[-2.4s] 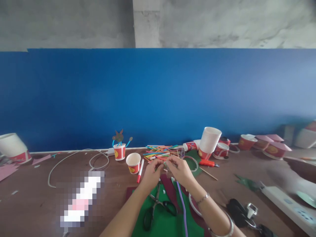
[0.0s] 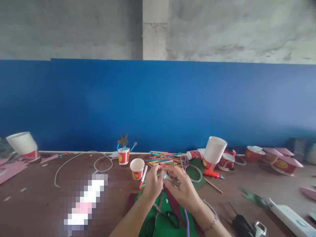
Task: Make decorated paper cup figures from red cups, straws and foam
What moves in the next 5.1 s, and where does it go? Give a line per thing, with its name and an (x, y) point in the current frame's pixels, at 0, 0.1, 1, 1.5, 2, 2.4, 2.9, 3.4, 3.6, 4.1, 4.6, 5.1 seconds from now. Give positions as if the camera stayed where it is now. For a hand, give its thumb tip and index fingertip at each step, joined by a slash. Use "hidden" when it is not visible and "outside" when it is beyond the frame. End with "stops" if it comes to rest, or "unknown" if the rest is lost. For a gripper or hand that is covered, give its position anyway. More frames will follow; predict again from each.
green straw bundle: (162, 167) (163, 165) (168, 171) (166, 168) (164, 166) (164, 165) (164, 168) (167, 172) (167, 169) (158, 167) stops
small tape roll: (167, 177) (169, 174) (173, 181) (176, 179) (171, 175) (172, 174) (174, 173) (172, 176) (171, 176) (161, 174) stops
black scissors: (160, 213) (160, 213) (160, 213) (160, 213) (160, 213) (160, 213) (160, 213) (160, 213) (160, 213) (160, 212) (155, 206) (166, 199)
left hand: (137, 172)/(139, 168) (137, 168)/(138, 167) (147, 172)/(143, 175) (142, 168)/(140, 170) (139, 167)/(139, 168) (139, 166)/(137, 164) (140, 166)/(138, 165) (145, 175)/(148, 167) (142, 170)/(146, 169) (133, 167)/(132, 168) (133, 167)/(133, 168) (135, 171)/(135, 170)
right hand: (142, 178)/(138, 169) (144, 176)/(140, 168) (147, 171)/(143, 169) (152, 168)/(147, 166) (147, 173)/(143, 163) (149, 171)/(144, 163) (149, 171)/(144, 164) (149, 170)/(144, 162) (148, 170)/(143, 164) (139, 215)/(141, 206) (136, 226)/(135, 207) (153, 210)/(145, 203)

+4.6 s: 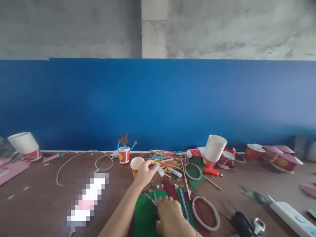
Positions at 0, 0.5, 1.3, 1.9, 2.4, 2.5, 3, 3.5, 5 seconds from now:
green straw bundle: (157, 165) (159, 166) (162, 176) (164, 179) (165, 182) (165, 181) (159, 181) (167, 182) (160, 172)
small tape roll: (161, 172) (161, 173) (164, 185) (166, 189) (164, 191) (164, 193) (172, 206) stops
black scissors: (156, 203) (166, 197) (180, 182) (177, 187) (178, 189) (178, 190) (180, 169) (177, 172) (180, 164)
left hand: (134, 165)/(133, 166) (135, 169)/(135, 168) (137, 176)/(140, 176) (138, 180)/(142, 181) (137, 181)/(141, 183) (138, 180)/(141, 181) (140, 163)/(137, 163) (144, 167)/(142, 166) (139, 163)/(140, 160)
right hand: (137, 222)/(135, 204) (153, 207)/(146, 200) (166, 188)/(158, 185) (160, 193)/(152, 189) (155, 198)/(158, 199) (155, 201)/(158, 202) (147, 166)/(147, 161) (145, 169)/(146, 161) (149, 163)/(150, 165)

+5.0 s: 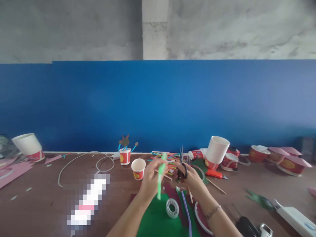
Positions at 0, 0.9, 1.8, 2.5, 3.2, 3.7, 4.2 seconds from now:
green straw bundle: (161, 174) (171, 183) (180, 182) (173, 174) (173, 175) (177, 175) (178, 177)
black scissors: (182, 167) (184, 206) stops
left hand: (139, 166)/(140, 162) (146, 176)/(154, 168) (152, 181)/(157, 176) (151, 171)/(154, 172) (152, 179)/(153, 186) (147, 170)/(146, 174) (146, 172)/(150, 168)
right hand: (149, 165)/(151, 167) (150, 164)/(146, 173) unknown

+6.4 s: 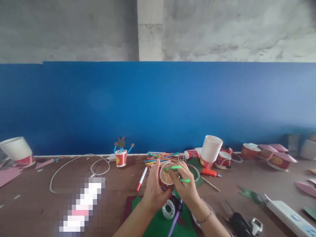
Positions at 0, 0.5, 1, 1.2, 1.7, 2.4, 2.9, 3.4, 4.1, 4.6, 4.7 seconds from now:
green straw bundle: (175, 172) (173, 168) (175, 180) (179, 186) (173, 179) (173, 182) (173, 181) (173, 179) (173, 185) (170, 182) (168, 182)
red paper cup: (166, 176) (168, 176) (171, 184) (174, 190) (169, 183) (168, 183) stops
left hand: (146, 182)/(132, 159) (149, 184)/(144, 166) (153, 197)/(147, 172) (155, 206)/(151, 178) (150, 195)/(144, 172) (147, 192)/(143, 173) (148, 194)/(145, 173) (146, 191)/(144, 174) unknown
right hand: (146, 170)/(143, 172) (148, 162)/(146, 167) (161, 158)/(153, 156) (152, 166)/(152, 168) (148, 167)/(151, 173) (151, 177)/(147, 182) (153, 175)/(150, 182) (150, 177)/(148, 182) (147, 167)/(149, 175) (145, 166)/(146, 172) (145, 164)/(146, 170)

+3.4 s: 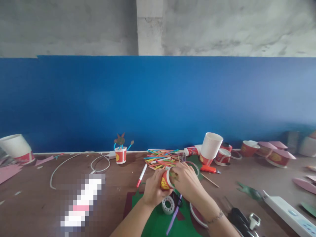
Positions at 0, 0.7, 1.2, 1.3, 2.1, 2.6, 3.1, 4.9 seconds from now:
red paper cup: (167, 179) (168, 180) (168, 180) (167, 180) (168, 177) (173, 185) (174, 190) hidden
right hand: (150, 174)/(147, 178) (147, 164)/(149, 171) (145, 163)/(146, 168) (144, 161)/(146, 167) (148, 165)/(148, 163) (149, 164)/(149, 170) (161, 187)/(162, 192) (155, 190)/(159, 195)

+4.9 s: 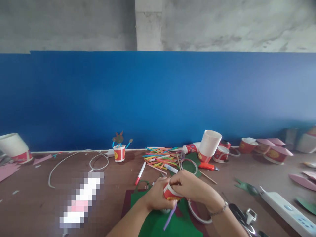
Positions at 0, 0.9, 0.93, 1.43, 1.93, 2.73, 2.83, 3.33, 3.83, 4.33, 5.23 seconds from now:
green straw bundle: hidden hidden hidden hidden hidden hidden hidden (177, 169) (177, 169) (175, 167) (168, 161)
red paper cup: hidden (169, 191) (169, 191) (170, 190) (170, 191) (168, 185) (168, 183) (167, 180) (168, 181) (165, 178) (162, 173)
right hand: (153, 188)/(158, 193) (151, 190)/(156, 192) (151, 189)/(155, 192) (153, 188)/(152, 193) (155, 189)/(159, 190) (149, 185)/(154, 189) (149, 185)/(154, 190) (145, 185)/(155, 189) (146, 188)/(148, 191) (146, 184)/(145, 187) (144, 178)/(144, 179)

